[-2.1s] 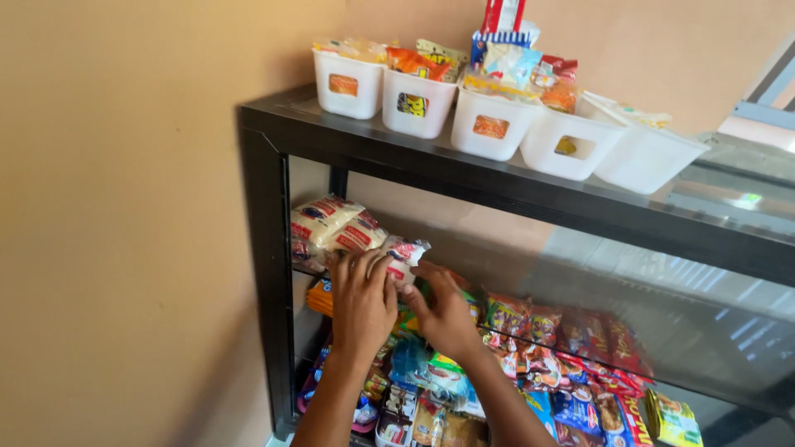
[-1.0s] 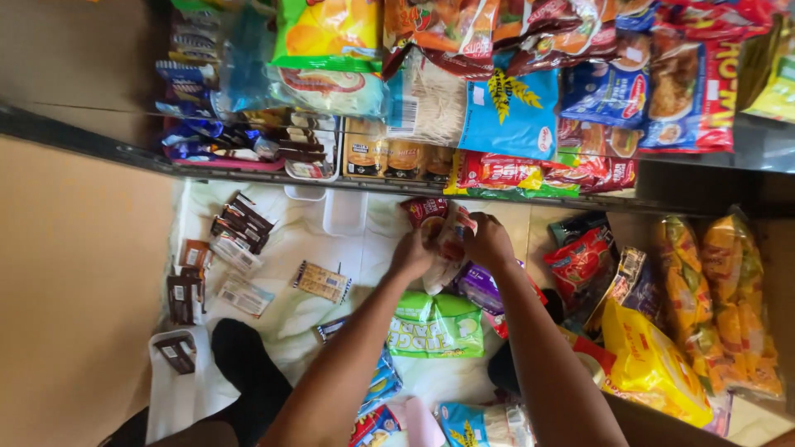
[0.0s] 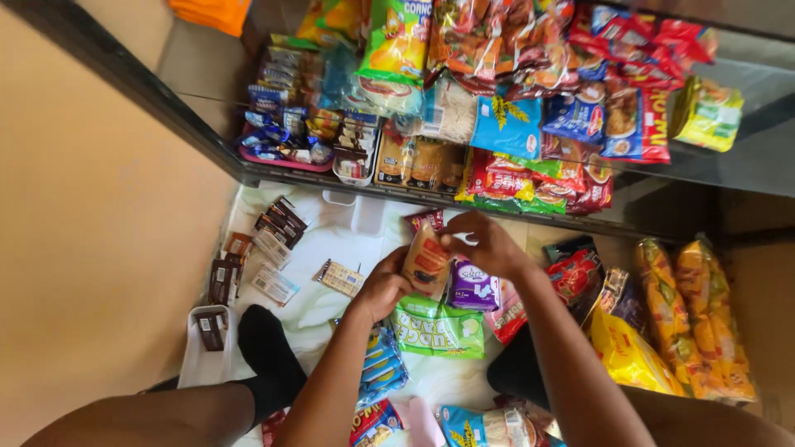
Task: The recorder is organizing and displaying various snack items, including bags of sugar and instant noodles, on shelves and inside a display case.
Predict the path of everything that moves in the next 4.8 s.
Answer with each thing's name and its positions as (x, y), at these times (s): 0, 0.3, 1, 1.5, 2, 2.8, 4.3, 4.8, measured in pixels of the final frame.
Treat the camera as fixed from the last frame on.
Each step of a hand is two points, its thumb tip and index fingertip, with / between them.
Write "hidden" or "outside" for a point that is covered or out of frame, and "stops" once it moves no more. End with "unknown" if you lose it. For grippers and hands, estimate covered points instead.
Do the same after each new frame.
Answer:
brown sugar bag: (426, 262) (463, 227) (321, 179) (187, 232) (203, 178) hidden hidden hidden
left hand: (411, 290)/(424, 246) (434, 259)/(454, 193) (401, 226)/(417, 80) (369, 224)/(402, 103) (379, 245)/(405, 87) (333, 206)/(341, 54) (408, 183)/outside (399, 151)/outside
right hand: (445, 236)/(444, 230) (495, 186)/(495, 176) outside outside outside unknown

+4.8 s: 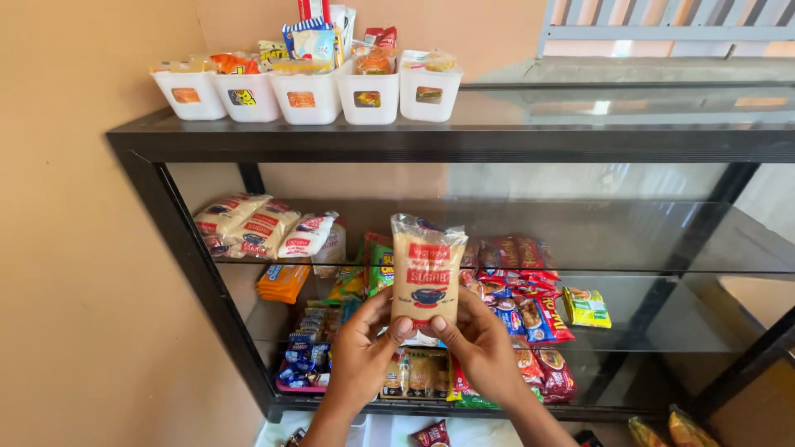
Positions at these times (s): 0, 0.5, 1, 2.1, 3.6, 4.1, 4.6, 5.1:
brown sugar bag: (426, 273) (437, 264) (437, 267) (390, 268) (407, 287) (375, 288) (364, 245) (297, 205)
left hand: (411, 319)/(404, 286) (412, 321)/(401, 285) (406, 329)/(405, 290) (419, 330)/(391, 276) (409, 322)/(381, 296) (392, 322)/(373, 286) (372, 279)/(352, 245) (281, 238)/(268, 214)
right hand: (436, 320)/(433, 288) (456, 302)/(442, 282) (454, 308)/(451, 276) (419, 368)/(420, 299) (416, 336)/(421, 300) (415, 344)/(406, 320) (372, 290)/(386, 244) (302, 220)/(324, 200)

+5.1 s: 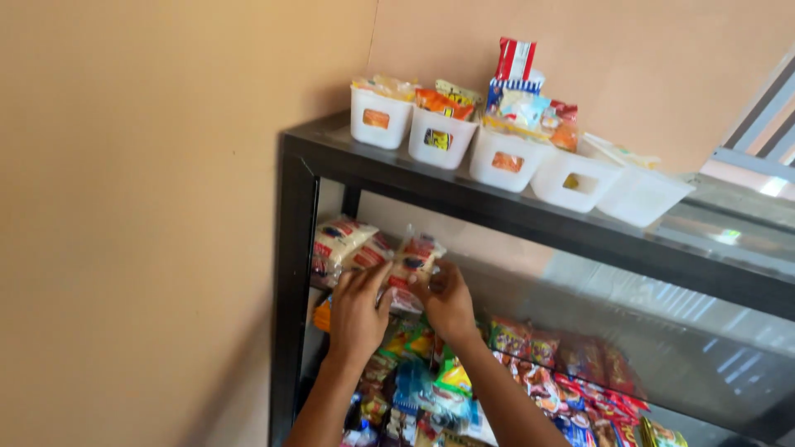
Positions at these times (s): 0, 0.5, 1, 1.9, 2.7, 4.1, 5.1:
brown sugar bag: (414, 261) (410, 264) (411, 288) stops
white sugar bag: hidden hidden hidden outside outside outside (532, 412)
left hand: (390, 288)/(386, 262) (395, 290)/(389, 263) (430, 323)/(427, 314) outside outside (476, 441)/(479, 445) (522, 443)/(515, 408)
right hand: (411, 275)/(431, 260) (401, 279)/(419, 254) (435, 316)/(445, 301) outside outside outside (561, 403)/(554, 379)

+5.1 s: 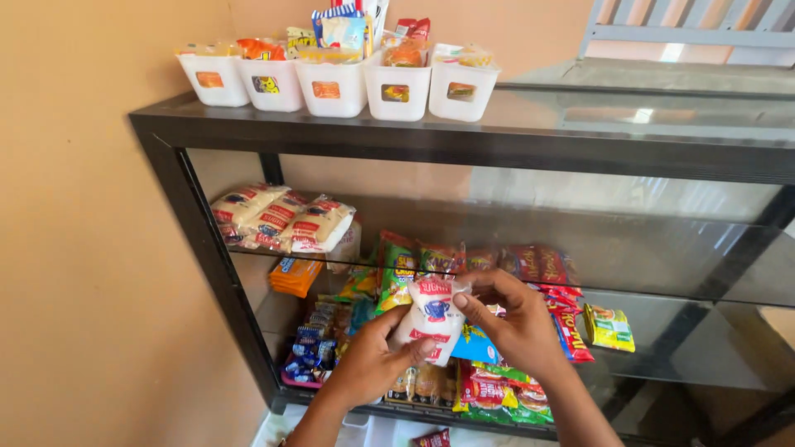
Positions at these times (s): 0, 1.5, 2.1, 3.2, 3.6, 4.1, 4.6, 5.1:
white sugar bag: (432, 318) (428, 284) (461, 292) (472, 286) (468, 287) (479, 302) (406, 294) (428, 295)
left hand: (433, 347)/(433, 319) (418, 336)/(410, 291) (412, 333)/(416, 314) (458, 358)/(457, 359) (458, 354)/(456, 338) (455, 348)/(438, 318) (426, 330)/(398, 288) (427, 330)/(405, 287)
right hand: (463, 304)/(460, 284) (443, 326)/(433, 309) (462, 309)/(457, 291) (483, 296)/(470, 292) (479, 303)/(468, 290) (487, 291)/(475, 290) (458, 323)/(441, 300) (430, 336)/(424, 319)

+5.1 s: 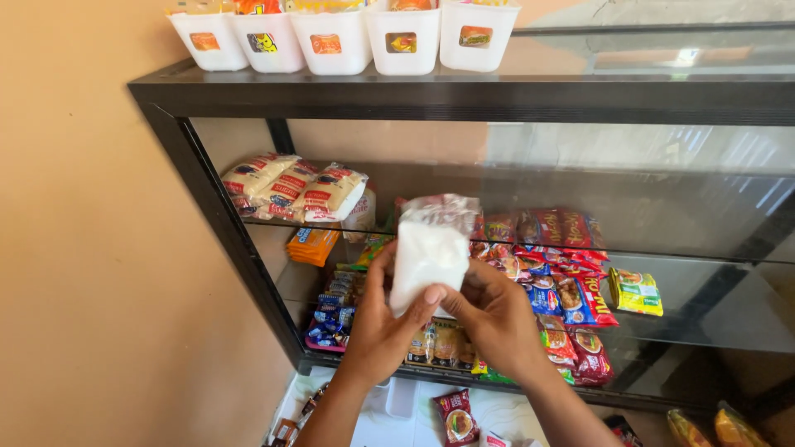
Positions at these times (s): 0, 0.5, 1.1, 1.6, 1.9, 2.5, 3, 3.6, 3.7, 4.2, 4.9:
white sugar bag: (432, 255) (431, 240) (404, 251) (386, 198) (313, 155) (290, 176) hidden hidden hidden hidden (313, 193)
white sugar bag: (494, 440) (494, 440) (494, 440) (494, 440) (494, 440) (494, 440) (494, 440) outside outside outside (510, 348)
left hand: (431, 290)/(410, 246) (421, 280)/(419, 257) (405, 276)/(411, 254) (373, 229)/(347, 184) (292, 182)/(251, 152) (269, 188)/(255, 172) (430, 407)/(430, 405) outside outside outside (509, 324)/(506, 323)
right hand: (436, 295)/(430, 279) (429, 298)/(440, 249) (436, 297)/(447, 257) (386, 231)/(423, 175) (309, 169)/(339, 129) (312, 190)/(317, 179) (447, 406)/(439, 403) outside outside outside (519, 347)/(535, 304)

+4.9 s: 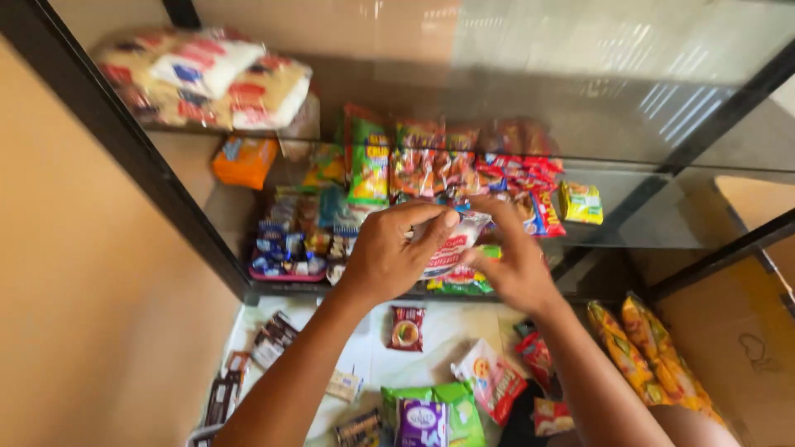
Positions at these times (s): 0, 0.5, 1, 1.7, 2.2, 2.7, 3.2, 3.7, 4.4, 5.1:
white sugar bag: (452, 243) (388, 185) (408, 147) (413, 187) (420, 158) (439, 174) (426, 138) (418, 178) (411, 190) (429, 172)
left hand: (452, 216)/(448, 216) (389, 230)/(388, 183) (401, 222)/(372, 157) (413, 256)/(386, 176) (400, 230)/(380, 164) (391, 226)/(381, 186) (453, 279)/(397, 156) (401, 236)/(393, 180) (398, 229)/(391, 184) (389, 212)/(400, 192)
right hand: (462, 242)/(480, 192) (433, 238)/(422, 212) (450, 219)/(440, 181) (449, 236)/(442, 196) (431, 226)/(427, 178) (448, 212)/(435, 162) (435, 242)/(445, 166) (448, 240)/(449, 194) (433, 249)/(437, 184) (425, 250)/(434, 186)

